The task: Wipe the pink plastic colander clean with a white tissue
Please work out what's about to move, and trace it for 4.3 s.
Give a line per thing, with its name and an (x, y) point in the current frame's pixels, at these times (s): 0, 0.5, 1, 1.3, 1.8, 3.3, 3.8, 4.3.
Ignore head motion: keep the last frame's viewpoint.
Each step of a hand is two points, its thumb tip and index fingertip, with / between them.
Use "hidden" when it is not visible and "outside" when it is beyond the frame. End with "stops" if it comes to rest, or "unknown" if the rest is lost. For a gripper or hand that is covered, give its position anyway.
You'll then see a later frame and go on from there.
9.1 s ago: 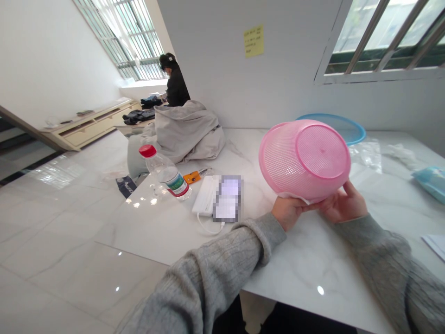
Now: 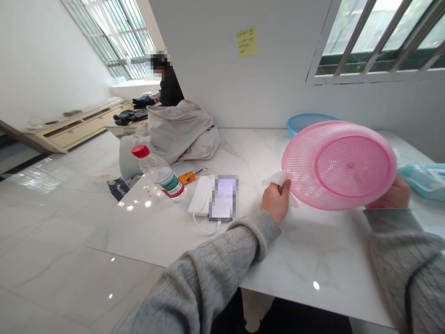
pink plastic colander: hidden (350, 165) (348, 169) (341, 166) (359, 181) (391, 179) (387, 168) (415, 169)
white tissue: (280, 182) (279, 182) (279, 181) (285, 193) (307, 215) (248, 227) stops
left hand: (289, 179)/(287, 192) (290, 180)/(291, 189) (286, 180)/(287, 194) (295, 195)/(296, 199) (315, 224)/(318, 217) (258, 226)/(265, 221) (259, 227)/(265, 224) (261, 229)/(266, 226)

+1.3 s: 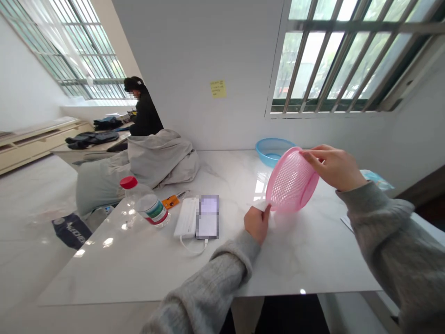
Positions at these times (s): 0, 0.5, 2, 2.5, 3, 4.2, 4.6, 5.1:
pink plastic colander: (293, 180) (304, 190) (320, 186) (318, 179) (333, 178) (258, 176) (250, 178) (273, 168)
white tissue: (261, 205) (278, 220) (233, 239) (234, 240) (235, 241) (264, 196) (260, 193) (273, 194)
left hand: (268, 205)/(269, 209) (284, 226)/(286, 221) (242, 236)/(247, 231) (243, 236)/(248, 233) (244, 237)/(248, 235) (258, 202)/(259, 189) (270, 205)/(267, 193) (267, 207)/(268, 194)
right hand: (303, 154)/(299, 156) (296, 156)/(304, 157) (318, 164)/(309, 156) (335, 153)/(328, 155) (346, 158)/(344, 159) (272, 191)/(276, 185) (266, 198)/(263, 196) (280, 187)/(281, 183)

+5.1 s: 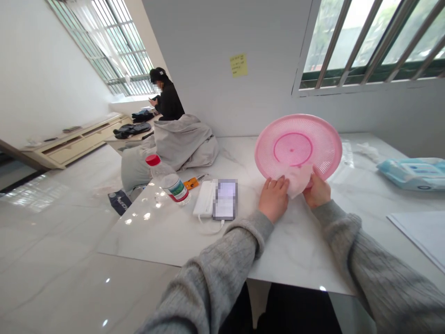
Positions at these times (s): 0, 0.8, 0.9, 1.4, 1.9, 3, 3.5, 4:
pink plastic colander: (298, 151) (293, 151) (292, 150) (294, 148) (311, 146) (292, 152) (274, 142) (277, 142)
white tissue: (296, 181) (263, 178) (262, 178) (262, 184) (283, 181) (287, 189) (292, 186) (292, 187)
left hand: (287, 194)/(289, 180) (284, 177)/(286, 177) (285, 180)/(286, 178) (288, 183)/(294, 192) (281, 175)/(283, 183) (271, 176)/(273, 172) (270, 177)/(271, 171) (269, 175)/(269, 170)
right hand: (305, 174)/(307, 169) (300, 176)/(300, 169) (297, 177)/(297, 171) (286, 190)/(282, 186) (296, 181)/(294, 178) (293, 180)/(295, 174) (299, 175)/(300, 174) (300, 172)/(293, 175)

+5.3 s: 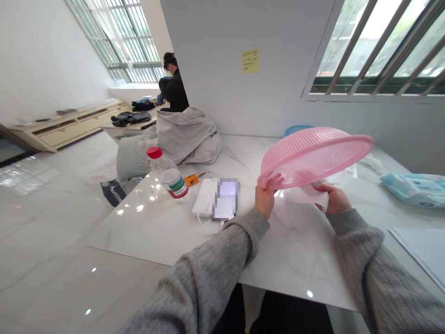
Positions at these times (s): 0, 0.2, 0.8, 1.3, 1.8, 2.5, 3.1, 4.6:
pink plastic colander: (313, 158) (319, 158) (325, 168) (292, 153) (314, 158) (327, 160) (321, 162) (322, 163)
white tissue: (308, 195) (313, 196) (312, 202) (302, 189) (306, 186) (312, 189) (331, 184) (331, 188)
left hand: (276, 176)/(274, 171) (279, 176)/(277, 172) (282, 180)/(276, 171) (274, 180)/(271, 173) (281, 182)/(277, 173) (296, 190)/(289, 180) (285, 192)/(287, 185) (294, 195)/(285, 181)
right hand: (313, 187)/(305, 181) (315, 186)/(309, 178) (318, 177)/(314, 173) (318, 192)/(321, 187) (301, 181)/(301, 176) (310, 179)/(311, 174) (324, 176)/(329, 169) (321, 180)/(327, 169)

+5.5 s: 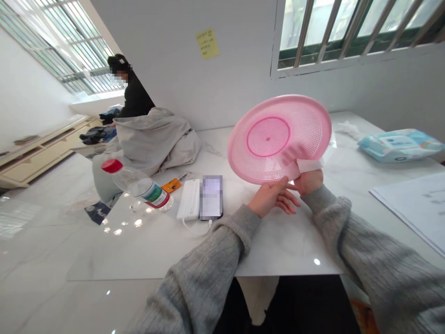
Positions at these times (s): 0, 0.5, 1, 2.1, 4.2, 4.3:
pink plastic colander: (280, 139) (256, 159) (244, 170) (245, 169) (287, 136) (288, 137)
white tissue: (303, 168) (290, 176) (283, 177) (285, 179) (295, 166) (296, 167)
left hand: (289, 174)/(296, 192) (287, 176)/(278, 183) (285, 178)/(276, 182) (289, 176)/(279, 186) (275, 175)/(278, 189) (275, 178)/(278, 187)
right hand: (295, 157)/(299, 149) (276, 169)/(282, 178) (275, 166)/(277, 181) (274, 168)/(276, 183) (290, 156)/(292, 155) (290, 155)/(293, 154)

